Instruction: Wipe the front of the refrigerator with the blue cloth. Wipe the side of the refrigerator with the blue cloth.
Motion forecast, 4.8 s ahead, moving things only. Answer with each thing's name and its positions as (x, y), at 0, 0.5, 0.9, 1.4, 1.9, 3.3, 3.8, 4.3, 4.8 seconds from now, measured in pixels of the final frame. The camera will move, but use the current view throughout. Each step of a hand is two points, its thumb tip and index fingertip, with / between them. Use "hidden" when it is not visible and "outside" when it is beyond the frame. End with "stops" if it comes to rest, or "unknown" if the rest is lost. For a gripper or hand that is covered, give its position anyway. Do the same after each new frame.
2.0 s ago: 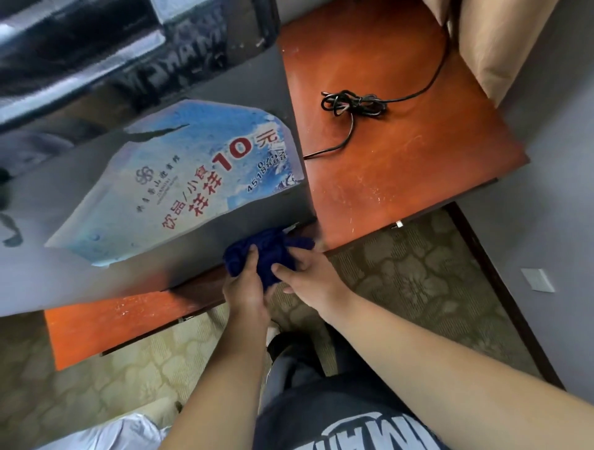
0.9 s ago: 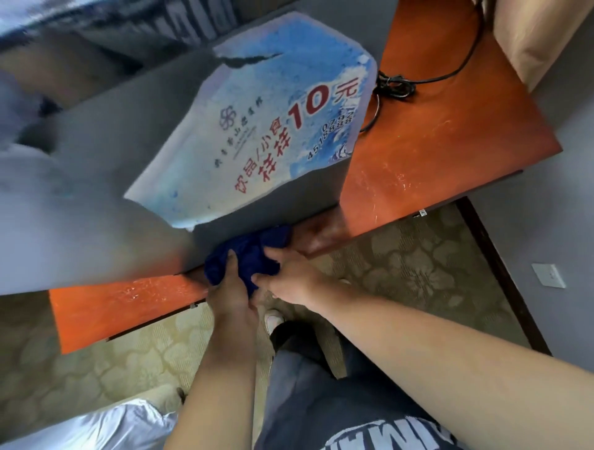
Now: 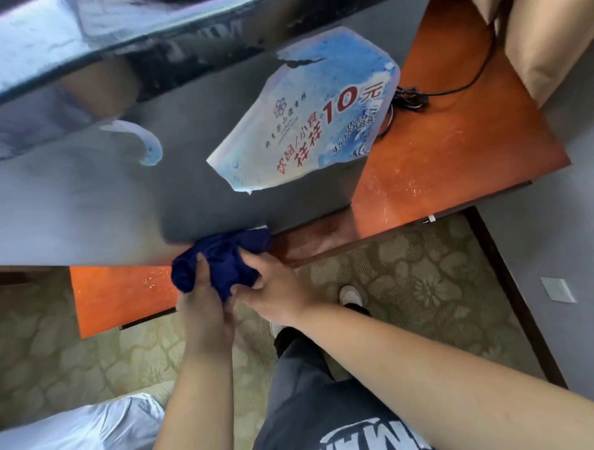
blue cloth: (221, 260) (323, 234) (354, 222) (246, 264) (220, 272) (42, 334) outside outside outside
left hand: (203, 257)/(210, 257) (315, 223)/(313, 234) (344, 211)/(341, 226) (234, 256)/(246, 263) (212, 260)/(225, 271) (24, 333)/(43, 314) outside outside outside
right hand: (237, 289)/(238, 251) (327, 263)/(334, 224) (356, 247)/(362, 211) (242, 292)/(251, 256) (207, 304)/(228, 265) (49, 340)/(61, 323) outside outside outside

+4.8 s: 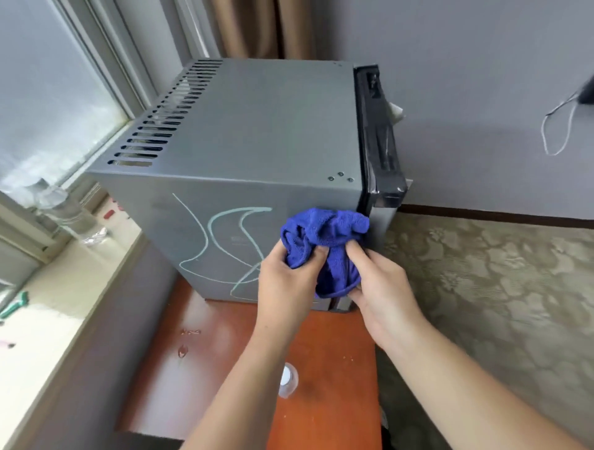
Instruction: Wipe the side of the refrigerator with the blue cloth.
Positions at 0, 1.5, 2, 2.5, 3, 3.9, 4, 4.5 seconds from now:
blue cloth: (325, 246) (226, 233) (249, 225) (174, 250) (122, 214) (265, 256) (286, 268) (270, 260)
left hand: (328, 244)/(322, 246) (215, 217)/(218, 228) (236, 210)/(234, 232) (173, 236)/(158, 260) (115, 199)/(95, 230) (254, 238)/(244, 265) (278, 247)/(270, 274) (265, 271)/(253, 248)
right hand: (347, 242)/(333, 247) (249, 225)/(239, 234) (272, 212)/(263, 222) (178, 229)/(188, 251) (139, 197)/(168, 239) (288, 240)/(281, 264) (311, 255)/(299, 274) (297, 253)/(295, 277)

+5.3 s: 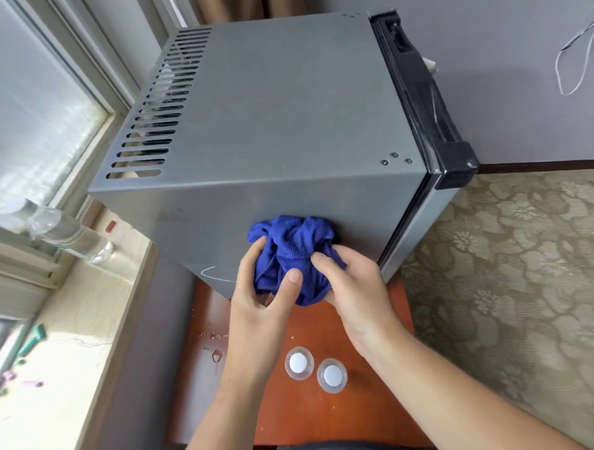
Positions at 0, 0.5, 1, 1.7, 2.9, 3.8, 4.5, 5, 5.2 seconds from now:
blue cloth: (293, 255) (291, 292) (221, 286) (217, 295) (334, 285) (259, 289) (322, 293) (350, 301) (325, 303)
left hand: (299, 275)/(273, 239) (301, 296)/(284, 278) (220, 291)/(208, 274) (214, 296)/(207, 283) (330, 290)/(322, 287) (254, 292)/(251, 288) (320, 294)/(318, 292) (347, 301)/(339, 297) (320, 304)/(317, 300)
right hand: (313, 256)/(313, 268) (309, 286)/(294, 293) (262, 294)/(262, 276) (248, 303)/(246, 291) (339, 286)/(338, 288) (265, 284)/(267, 287) (339, 297)/(336, 295) (358, 304)/(353, 300) (332, 306)/(325, 300)

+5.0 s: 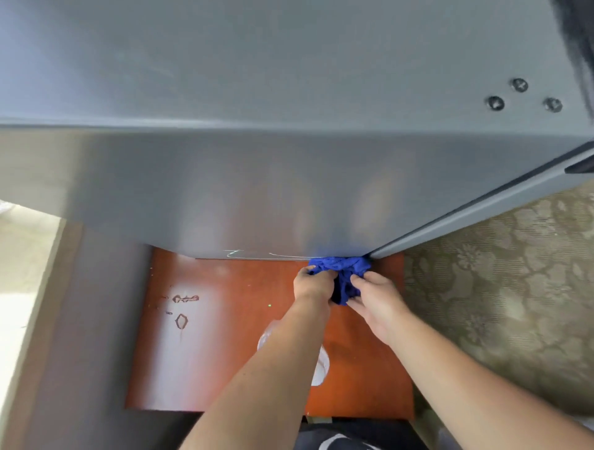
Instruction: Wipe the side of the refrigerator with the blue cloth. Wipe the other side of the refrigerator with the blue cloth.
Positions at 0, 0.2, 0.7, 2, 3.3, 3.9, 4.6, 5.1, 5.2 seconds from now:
blue cloth: (341, 275) (311, 276) (148, 265) (180, 268) (434, 276) (444, 318) outside outside outside
left hand: (336, 275)/(328, 269) (304, 276)/(301, 269) (142, 266)/(139, 259) (179, 270)/(180, 265) (415, 276)/(433, 271) (428, 321)/(432, 295) outside outside/(540, 56) (560, 8)/(534, 34)
right hand: (350, 280)/(344, 274) (319, 281)/(312, 274) (164, 281)/(154, 279) (185, 281)/(177, 272) (458, 303)/(453, 292) (481, 335)/(459, 322) outside outside outside

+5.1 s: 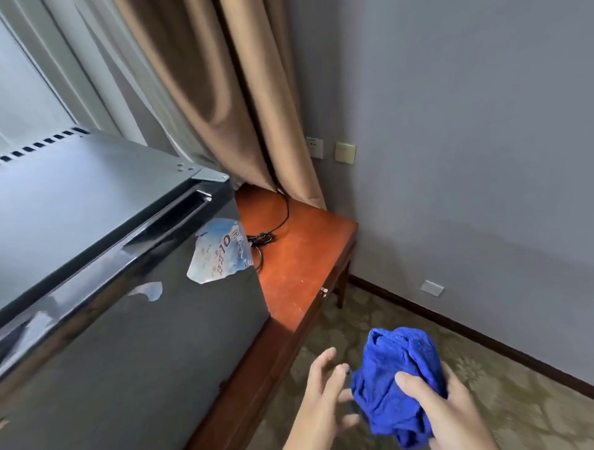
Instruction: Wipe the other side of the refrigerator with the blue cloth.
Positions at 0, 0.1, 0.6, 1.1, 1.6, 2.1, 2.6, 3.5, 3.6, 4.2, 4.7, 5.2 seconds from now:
blue cloth: (399, 382) (400, 332) (328, 237) (288, 166) (194, 128) (220, 175) (213, 164) (120, 132) (119, 138) (136, 145) (181, 214) (172, 165)
left hand: (352, 373)/(345, 350) (356, 316)/(367, 323) (325, 224)/(317, 236) (299, 165)/(273, 151) (254, 127)/(228, 118) (255, 153)/(232, 145) (230, 149)/(220, 158) (130, 128)/(130, 128) (127, 135)/(127, 133) (145, 149)/(144, 148) (190, 215)/(188, 219) (188, 163)/(177, 173)
right hand: (387, 382)/(396, 351) (390, 332)/(395, 303) (326, 241)/(318, 230) (291, 180)/(279, 173) (218, 148)/(208, 137) (242, 202)/(217, 201) (230, 178)/(206, 167) (160, 148)/(126, 122) (157, 152)/(121, 130) (173, 157)/(141, 135) (208, 211)/(179, 208) (201, 175)/(169, 154)

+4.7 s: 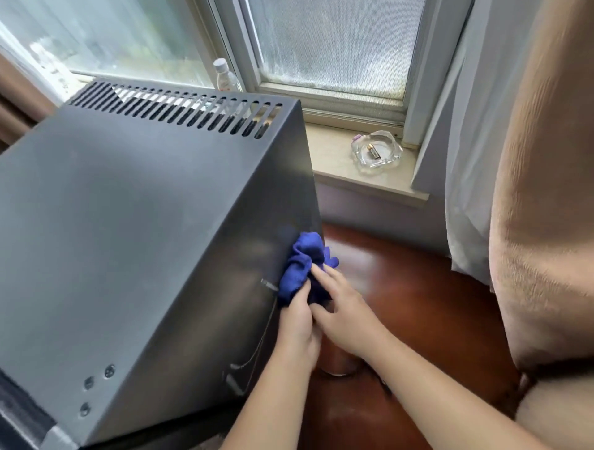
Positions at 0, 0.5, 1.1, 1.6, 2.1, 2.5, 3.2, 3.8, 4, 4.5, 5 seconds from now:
blue cloth: (306, 266) (261, 269) (233, 374) (246, 408) (181, 432) (261, 406) (287, 339) (289, 317) (303, 326) (331, 228) (315, 276)
left hand: (312, 277)/(319, 270) (274, 294)/(282, 269) (239, 399)/(257, 376) (248, 427)/(261, 429) outside/(202, 437) (270, 426)/(271, 409) (284, 359)/(285, 349) (284, 336)/(288, 328) (306, 339)/(302, 327) (329, 243)/(326, 234) (317, 287)/(316, 282)
right hand: (315, 307)/(306, 262) (277, 320)/(262, 260) (234, 449)/(221, 381) outside/(236, 406) outside outside/(258, 408) (350, 433)/(339, 398) (390, 402)/(379, 380) (424, 423)/(414, 399) (435, 396)/(425, 374) (382, 349)/(380, 323)

